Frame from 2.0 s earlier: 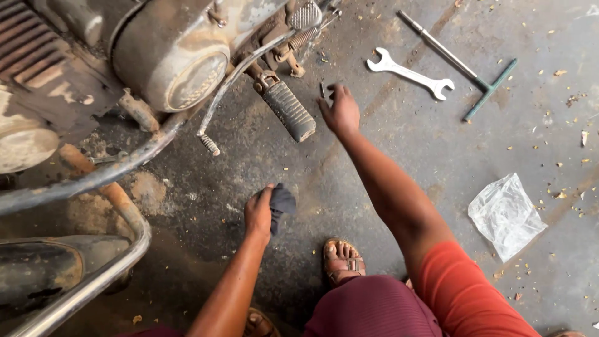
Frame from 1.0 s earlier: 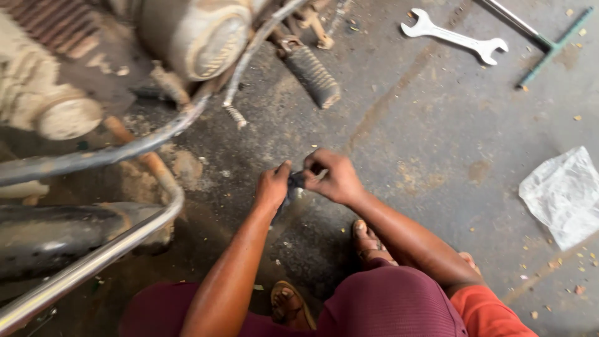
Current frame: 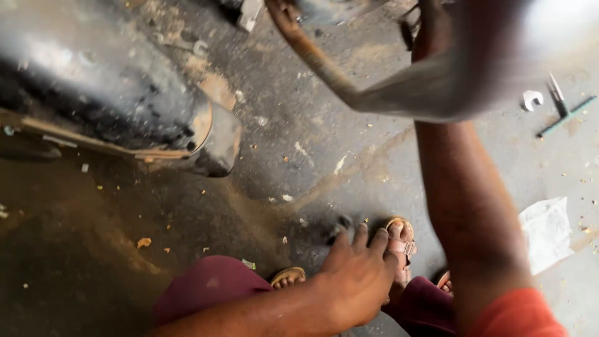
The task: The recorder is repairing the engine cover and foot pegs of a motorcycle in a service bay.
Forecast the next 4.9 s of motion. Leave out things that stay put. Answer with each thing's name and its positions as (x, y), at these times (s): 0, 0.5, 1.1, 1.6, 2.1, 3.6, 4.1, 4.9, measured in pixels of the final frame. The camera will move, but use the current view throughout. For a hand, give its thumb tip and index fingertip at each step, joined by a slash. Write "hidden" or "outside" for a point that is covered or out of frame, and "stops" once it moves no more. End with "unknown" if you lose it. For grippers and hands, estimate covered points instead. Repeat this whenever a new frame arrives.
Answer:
left hand: (381, 301)/(384, 252) (370, 295)/(365, 247) (370, 290)/(360, 246) (373, 292)/(364, 243) (375, 289)/(363, 240) (359, 269)/(348, 230) (349, 253)/(334, 225) (346, 251)/(332, 221)
right hand: outside outside outside outside (402, 5)/outside outside outside outside

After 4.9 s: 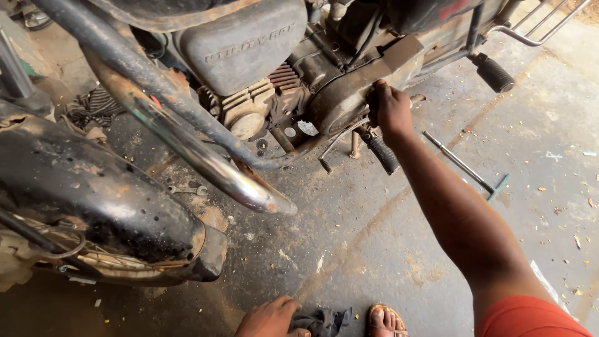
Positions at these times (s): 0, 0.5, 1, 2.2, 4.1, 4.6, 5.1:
yellow screwdriver with green handle: hidden hidden (184, 96) (184, 96) (184, 96) (184, 96) (223, 115)
left hand: (307, 333)/(294, 306) (309, 326)/(295, 301) (308, 324)/(292, 300) (330, 324)/(324, 316) (213, 258)/(203, 238) (210, 276)/(215, 254) (214, 251)/(206, 232)
right hand: (379, 81)/(368, 97) (371, 67)/(366, 84) (381, 71)/(375, 76) (356, 184)/(357, 179) (207, 112)/(205, 109) unknown

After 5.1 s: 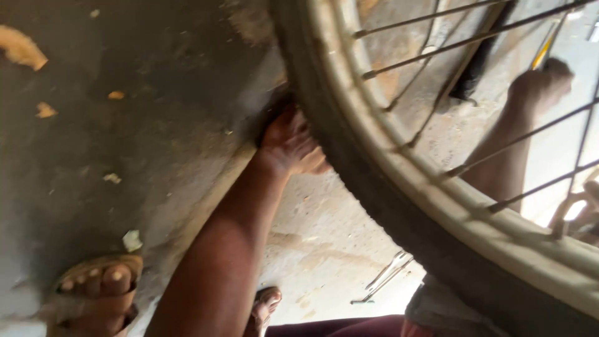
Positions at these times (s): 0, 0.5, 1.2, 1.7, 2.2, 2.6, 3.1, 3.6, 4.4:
dark grey rag: hidden hidden hidden (360, 231) (322, 217) (318, 308) stops
yellow screwdriver with green handle: (504, 74) (464, 93) (471, 246) (431, 277) outside outside outside outside outside
left hand: (318, 153)/(329, 125) (320, 156)/(325, 131) (360, 149)/(366, 119) (358, 217)/(366, 204) (345, 187)/(337, 181) outside outside outside (491, 336)/(498, 335)

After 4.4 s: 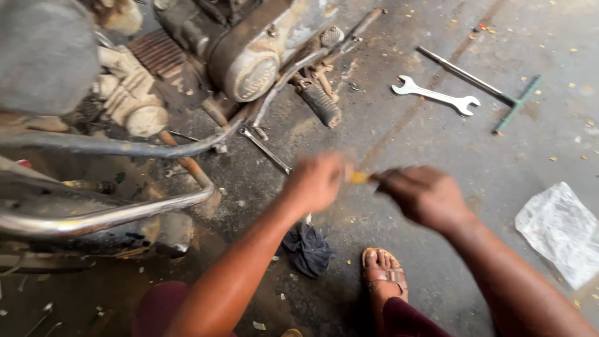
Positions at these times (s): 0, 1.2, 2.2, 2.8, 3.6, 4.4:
small metal bolt: (272, 31) (301, 32) (278, 43) (291, 48) (287, 48) (293, 59)
yellow screwdriver with green handle: (358, 177) (360, 81) (355, 102) (375, 119) (374, 118) (351, 107)
left hand: (333, 169)/(342, 160) (287, 70)/(255, 32) (364, 96)/(354, 84) (357, 99)/(344, 87) (303, 100)/(279, 55) (347, 95)/(350, 85)
right hand: (386, 194)/(377, 185) (387, 116)/(391, 102) (402, 147)/(392, 138) (392, 159)/(400, 142) (401, 149)/(409, 131) (380, 137)/(374, 141)

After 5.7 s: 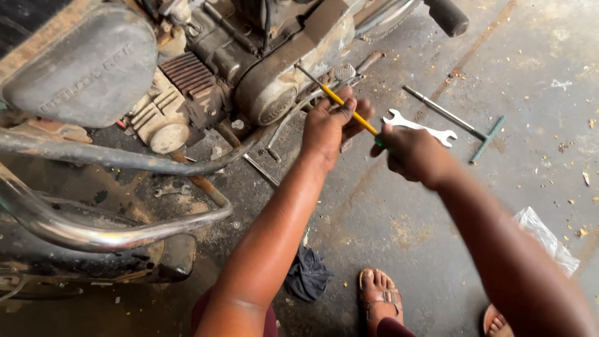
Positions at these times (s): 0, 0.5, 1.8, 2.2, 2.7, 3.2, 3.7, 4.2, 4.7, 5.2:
small metal bolt: (297, 65) (298, 58) (293, 47) (291, 49) (297, 46) (294, 50) (293, 45) stops
yellow screwdriver with green handle: (350, 110) (350, 106) (345, 94) (342, 94) (348, 92) (345, 93) (343, 90) (350, 84) stops
left hand: (351, 101)/(350, 93) (352, 104)/(354, 90) (355, 98)/(358, 92) (353, 100)/(357, 93) (284, 94)/(249, 74) (270, 100)/(236, 74) (273, 95)/(235, 68) (270, 98)/(237, 67) (270, 97)/(238, 70) (270, 98)/(238, 72)
right hand: (386, 129)/(391, 135) (385, 132)/(372, 154) (378, 117)/(371, 142) (382, 118)/(371, 140) (375, 117)/(376, 121) (366, 128)/(379, 119) (367, 130)/(375, 114) (367, 124)/(381, 110) stops

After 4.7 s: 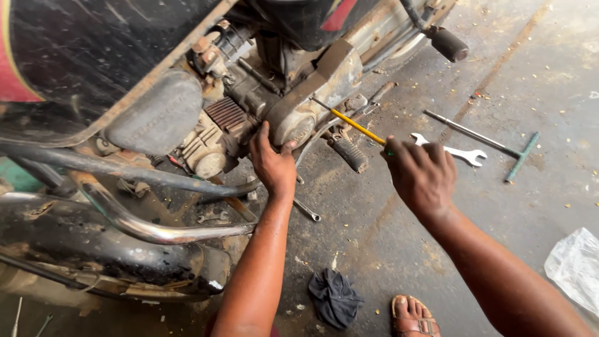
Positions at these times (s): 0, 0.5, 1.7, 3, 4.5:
small metal bolt: (313, 97) (312, 98) (309, 93) hidden (275, 120)
yellow screwdriver with green handle: (358, 127) (356, 128) (354, 129) (383, 231) (380, 257)
T-handle socket wrench: (478, 136) (478, 136) (478, 136) (478, 136) (426, 185)
left hand: (292, 142)/(264, 122) (292, 143)/(264, 123) (287, 146)/(253, 126) (346, 265)/(327, 270) (362, 259)/(358, 262)
right hand: (382, 157)/(389, 145) (378, 156)/(388, 144) (378, 152)/(389, 144) (404, 245)/(405, 239) (428, 214)/(438, 218)

